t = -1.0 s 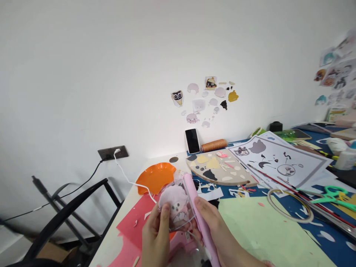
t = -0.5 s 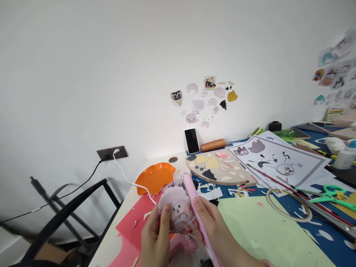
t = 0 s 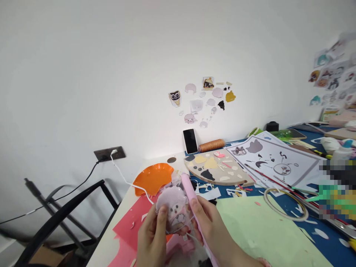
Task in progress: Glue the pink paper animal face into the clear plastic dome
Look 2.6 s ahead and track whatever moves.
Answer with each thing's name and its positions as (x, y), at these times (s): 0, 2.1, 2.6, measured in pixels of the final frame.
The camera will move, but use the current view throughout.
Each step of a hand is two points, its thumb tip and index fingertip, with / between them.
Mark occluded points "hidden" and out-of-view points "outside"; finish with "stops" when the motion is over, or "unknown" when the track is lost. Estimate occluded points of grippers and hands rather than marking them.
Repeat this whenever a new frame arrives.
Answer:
pink paper animal face in clear plastic: (173, 208) (175, 202) (180, 201)
pink flat iron with white cord: (197, 217) (197, 218) (202, 222)
left hand: (170, 204)/(171, 201) (179, 165)/(184, 193) (199, 179)/(188, 189)

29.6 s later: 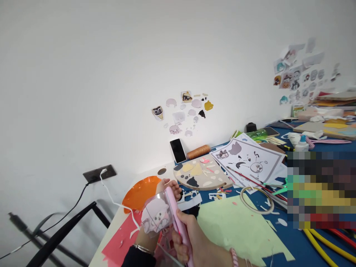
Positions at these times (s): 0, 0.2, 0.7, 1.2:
pink paper animal face in clear plastic: hidden hidden (163, 211) (157, 217)
right hand: (178, 212)/(175, 232) (179, 209)/(175, 228) (180, 208)/(177, 222) (178, 205)/(174, 237)

